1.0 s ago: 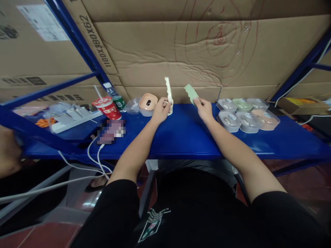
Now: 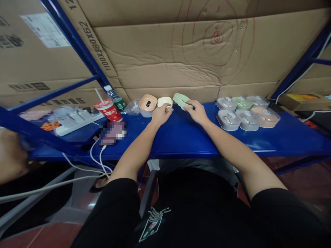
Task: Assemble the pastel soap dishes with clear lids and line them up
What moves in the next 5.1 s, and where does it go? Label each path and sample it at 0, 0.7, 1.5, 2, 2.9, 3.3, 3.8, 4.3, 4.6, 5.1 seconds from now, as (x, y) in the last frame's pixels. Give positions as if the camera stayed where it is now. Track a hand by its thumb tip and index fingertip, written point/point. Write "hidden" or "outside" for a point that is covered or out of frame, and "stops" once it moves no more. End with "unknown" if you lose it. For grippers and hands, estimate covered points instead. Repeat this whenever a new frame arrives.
green soap dish body: (182, 101) (164, 86) (149, 97) (155, 101) (150, 99) (148, 100) stops
gray soap dish body: (228, 121) (228, 121) (228, 121) (228, 121) (228, 121) (228, 121) (228, 121) (228, 121) (232, 119) (191, 117)
clear plastic lid: (228, 117) (228, 117) (228, 117) (228, 117) (228, 117) (228, 117) (228, 117) (228, 117) (230, 115) (190, 113)
left hand: (173, 111)/(172, 107) (164, 101)/(164, 100) (151, 108)/(155, 104) (154, 108)/(149, 100) (151, 107)/(143, 102) (154, 111)/(143, 102) (152, 106)/(143, 103) (151, 106)/(142, 101) (151, 103)/(145, 97) (159, 103)/(157, 99)
right hand: (183, 107)/(183, 104) (178, 121)/(175, 109) (178, 122)/(175, 113) (178, 122)/(176, 114) (178, 122)/(176, 114) (178, 123)/(175, 115) (178, 123)/(175, 115) (185, 113)/(186, 105) (200, 110)/(208, 104) (186, 117)/(188, 109)

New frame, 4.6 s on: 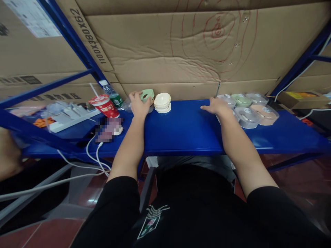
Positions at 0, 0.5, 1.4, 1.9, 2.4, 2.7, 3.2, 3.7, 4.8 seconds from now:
gray soap dish body: (231, 117) (190, 114) (185, 115) (185, 115) (184, 114) (183, 109) (183, 107) (181, 103) (141, 94)
clear plastic lid: (230, 113) (190, 110) (170, 93) (149, 97) (130, 101) stops
left hand: (150, 99)/(143, 93) (158, 100)/(155, 95) (154, 94)/(157, 97) unknown
right hand: (199, 108)/(208, 101) (186, 114)/(188, 106) (185, 102)/(186, 92) (186, 106)/(186, 101) (185, 121)/(188, 107) (184, 117)/(189, 101) (184, 110)/(187, 101) (190, 97)/(187, 97) (190, 113)/(186, 110)

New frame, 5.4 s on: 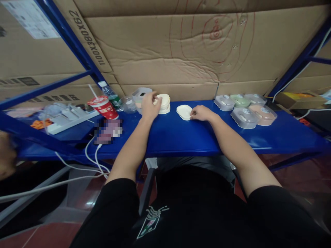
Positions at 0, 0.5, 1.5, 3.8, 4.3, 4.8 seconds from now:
cream drain tray: (185, 112) (182, 103) (162, 98) stops
gray soap dish body: (224, 104) (224, 104) (213, 106) (182, 114) (180, 107) (182, 102)
clear plastic lid: (224, 101) (224, 101) (212, 101) (127, 103) stops
left hand: (162, 99)/(157, 94) (180, 114)/(180, 111) (164, 105)/(162, 100) (156, 96)/(152, 91) (178, 119)/(174, 99) (169, 103)/(168, 102)
right hand: (191, 118)/(190, 117) (183, 113)/(182, 110) (206, 102)/(214, 97) (183, 122)/(180, 107) (183, 110)/(182, 98) (192, 91)/(185, 96)

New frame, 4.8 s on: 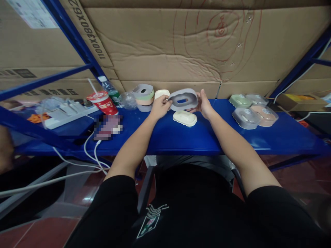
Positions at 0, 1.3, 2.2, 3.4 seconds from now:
gray soap dish body: (184, 100) (140, 87) stops
cream drain tray: (185, 118) (183, 117) (183, 98) (162, 96)
left hand: (170, 101)/(169, 100) (147, 95)/(138, 88) (185, 116)/(187, 104) (166, 103)/(164, 96)
right hand: (194, 90)/(187, 94) (184, 126)/(182, 112) (183, 109)/(187, 99) (217, 99)/(223, 96)

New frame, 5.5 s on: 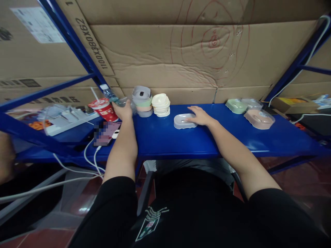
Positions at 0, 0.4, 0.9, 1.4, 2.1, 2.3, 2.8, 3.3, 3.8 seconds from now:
gray soap dish body: (185, 121) (183, 123) (183, 110) (175, 96) (142, 91) stops
cream drain tray: hidden hidden (185, 124) (185, 124) (184, 120) (184, 111) (187, 107) (161, 98) (160, 99)
right hand: (184, 121)/(186, 108) (186, 132)/(183, 113) (183, 122)/(186, 99) (183, 118)/(192, 93) (188, 127)/(185, 112) (186, 120)/(186, 103) (192, 111)/(190, 96) (186, 112)/(190, 96) (216, 102)/(223, 94)

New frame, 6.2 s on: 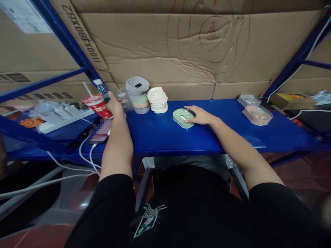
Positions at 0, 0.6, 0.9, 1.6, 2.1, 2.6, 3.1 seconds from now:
green soap dish body: (183, 118) (183, 116) (182, 113) (178, 110) (181, 105) (173, 97) hidden
right hand: (185, 123)/(183, 107) (184, 126)/(182, 111) (182, 122)/(182, 111) (182, 115)/(180, 110) (188, 104)/(184, 108) (191, 98)/(186, 101) (185, 116)/(183, 111)

